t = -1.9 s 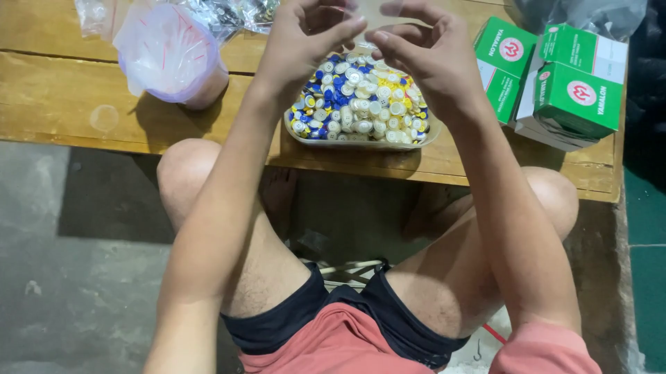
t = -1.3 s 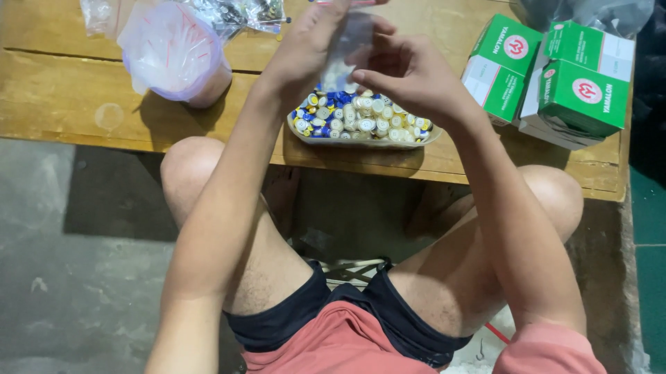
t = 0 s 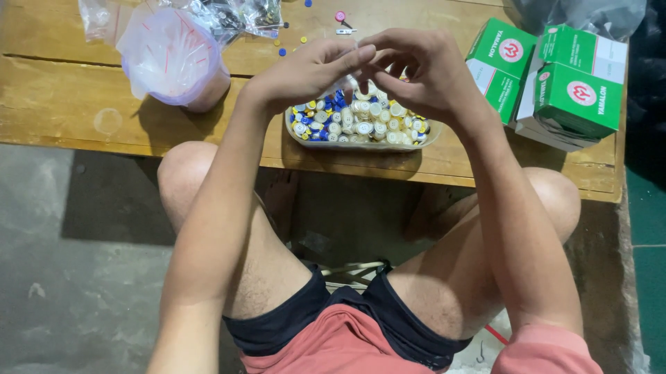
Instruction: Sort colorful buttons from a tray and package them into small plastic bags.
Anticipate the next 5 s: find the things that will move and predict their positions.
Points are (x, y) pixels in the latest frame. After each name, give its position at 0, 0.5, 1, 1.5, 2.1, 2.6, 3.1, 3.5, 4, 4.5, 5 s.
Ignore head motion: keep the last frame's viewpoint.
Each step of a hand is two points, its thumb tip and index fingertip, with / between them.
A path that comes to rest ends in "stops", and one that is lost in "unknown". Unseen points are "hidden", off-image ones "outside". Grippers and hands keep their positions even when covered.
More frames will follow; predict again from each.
small clear zip bag: (354, 71) (345, 61) (341, 67) (336, 79) (345, 80) (356, 78) (357, 77) (357, 76) (358, 75) (359, 71) (357, 65)
left hand: (375, 50)/(367, 83) (359, 36)/(347, 65) (359, 88)/(350, 62) (341, 102)/(340, 73) (356, 105)/(354, 68) (371, 102)/(366, 68) (374, 100)/(368, 67) (377, 100)/(366, 61) (377, 98)/(361, 59) (380, 92)/(369, 60) (381, 59)/(375, 47)
right hand: (369, 69)/(356, 56) (373, 101)/(379, 75) (375, 94)/(373, 93) (351, 113)/(351, 109) (372, 68)/(369, 71) (372, 66)/(373, 69) (373, 62)/(372, 66) (375, 62)/(373, 65) (384, 61)/(373, 62) (392, 60)/(370, 52) (383, 45)/(374, 27)

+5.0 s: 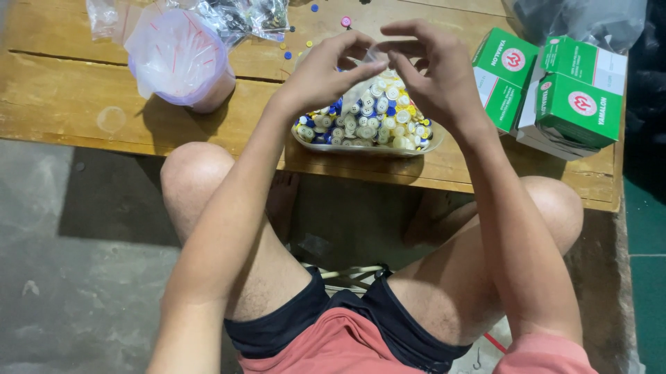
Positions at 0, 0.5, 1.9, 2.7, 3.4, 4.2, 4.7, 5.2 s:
small clear zip bag: (362, 71) (335, 42) (345, 53) (354, 55) (356, 66) (366, 68) stops
pinch of white buttons: hidden hidden hidden (368, 118) (398, 58) (392, 63) (395, 60) (405, 57)
left hand: (387, 65)/(380, 54) (341, 14)/(346, 30) (342, 4)/(368, 34) (380, 59)/(358, 23) (376, 89)/(371, 49) (382, 93)/(380, 49) (385, 93)/(382, 49) (388, 94)/(383, 49)
right hand: (388, 52)/(380, 34) (375, 115)/(361, 103) (372, 105)/(370, 106) (367, 123)/(360, 122) (398, 57)/(393, 47) (392, 64)/(383, 53) (395, 58)/(390, 49) (412, 62)/(398, 33)

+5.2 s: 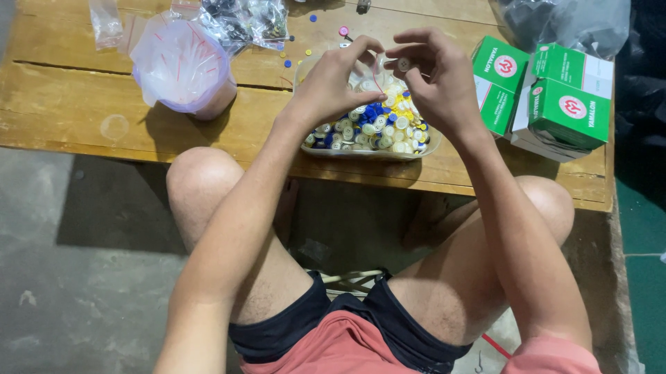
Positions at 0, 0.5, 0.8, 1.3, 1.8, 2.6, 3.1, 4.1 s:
small clear zip bag: (368, 73) (365, 67) (352, 46) (352, 49) (357, 62) (363, 62) (346, 51) (351, 46)
left hand: (387, 100)/(382, 57) (390, 83)/(377, 51) (346, 17)/(371, 28) (348, 17)/(371, 30) (388, 70)/(371, 43) (388, 50)/(375, 38) (357, 22)/(358, 35) (373, 52)/(356, 28)
right hand: (410, 70)/(396, 42) (401, 57)/(400, 52) (366, 141)/(367, 115) (368, 123)/(366, 128) (397, 61)/(398, 50) (403, 51)/(400, 51) (394, 130)/(396, 116) (395, 142)/(388, 136)

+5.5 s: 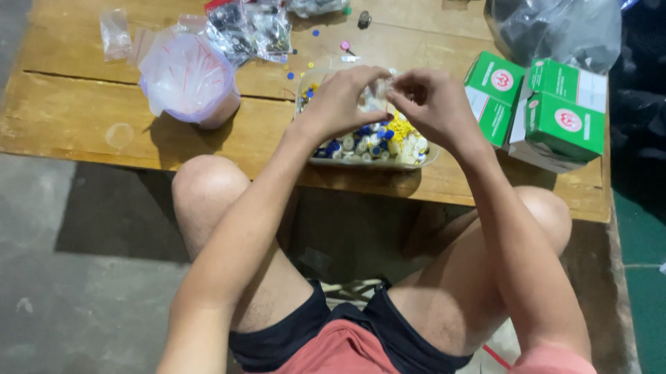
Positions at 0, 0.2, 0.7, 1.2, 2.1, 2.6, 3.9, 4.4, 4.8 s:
small clear zip bag: (374, 96) (372, 96) (374, 93) (372, 82) (348, 51) (344, 65) (374, 73) (369, 80) (379, 67)
left hand: (388, 118)/(391, 77) (386, 117)/(394, 82) (390, 119)/(384, 84) (396, 104)/(389, 62) (363, 36)/(365, 33) (341, 29)/(362, 41) (396, 81)/(377, 58) (377, 45)/(397, 61) (400, 100)/(390, 47)
right hand: (388, 96)/(390, 90) (389, 93)/(386, 87) (390, 85)/(387, 67) (399, 76)/(390, 69) (362, 115)/(362, 116) (363, 112)/(358, 113) (395, 63)/(391, 56) (393, 63)/(384, 54) (406, 54)/(407, 52)

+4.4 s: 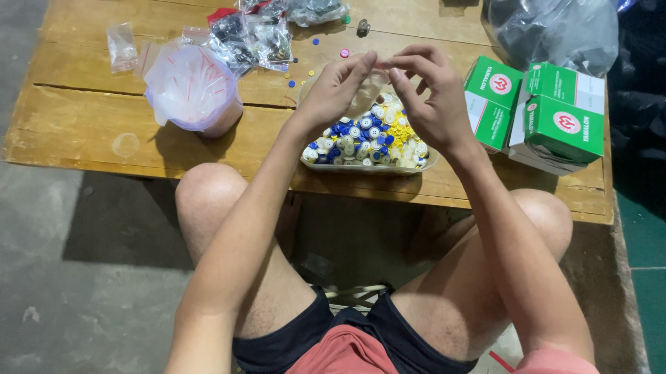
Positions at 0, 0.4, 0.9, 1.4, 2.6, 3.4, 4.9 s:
small clear zip bag: (367, 88) (377, 76) (349, 57) (357, 62) (358, 68) (365, 74) (375, 90)
left hand: (374, 55)/(395, 69) (398, 107)/(387, 56) (360, 46)/(364, 42) (351, 34)/(377, 56) (355, 39)/(377, 57) (380, 66)/(370, 54) (398, 109)/(390, 80)
right hand: (390, 71)/(381, 63) (403, 63)/(404, 60) (396, 132)/(405, 116) (379, 125)/(380, 102) (372, 116)/(370, 112) (391, 77)/(394, 74) (412, 79)/(399, 58)

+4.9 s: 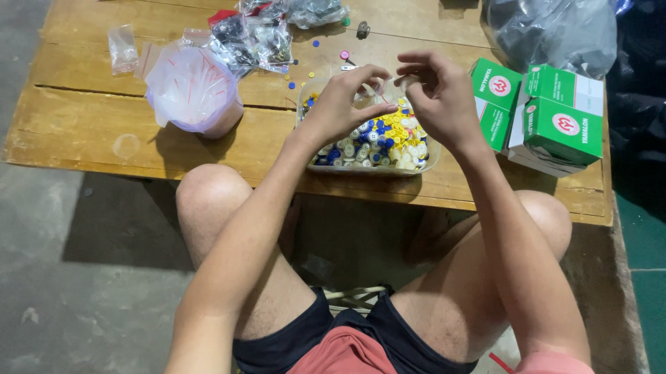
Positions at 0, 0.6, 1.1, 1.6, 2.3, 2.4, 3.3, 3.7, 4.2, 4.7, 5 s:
small clear zip bag: (375, 91) (375, 92) (371, 82) (343, 63) (342, 65) (341, 64) (333, 59) (338, 62) (340, 62) (346, 64) (349, 66)
left hand: (398, 110)/(390, 81) (395, 103)/(390, 81) (395, 88)/(387, 62) (334, 33)/(356, 50) (357, 53)/(356, 49) (356, 51)/(354, 49) (352, 49)/(344, 43) (365, 58)/(347, 49) (365, 57)/(348, 52) (374, 65)/(352, 53) (374, 67)/(354, 56)
right hand: (412, 81)/(399, 60) (400, 82)/(393, 64) (410, 66)/(410, 52) (375, 141)/(369, 125) (366, 132)/(365, 130) (358, 130)/(358, 125) (349, 144)/(340, 140) (350, 141)/(353, 143) (349, 148)/(340, 141) (346, 161)/(335, 147) (346, 162)/(328, 139)

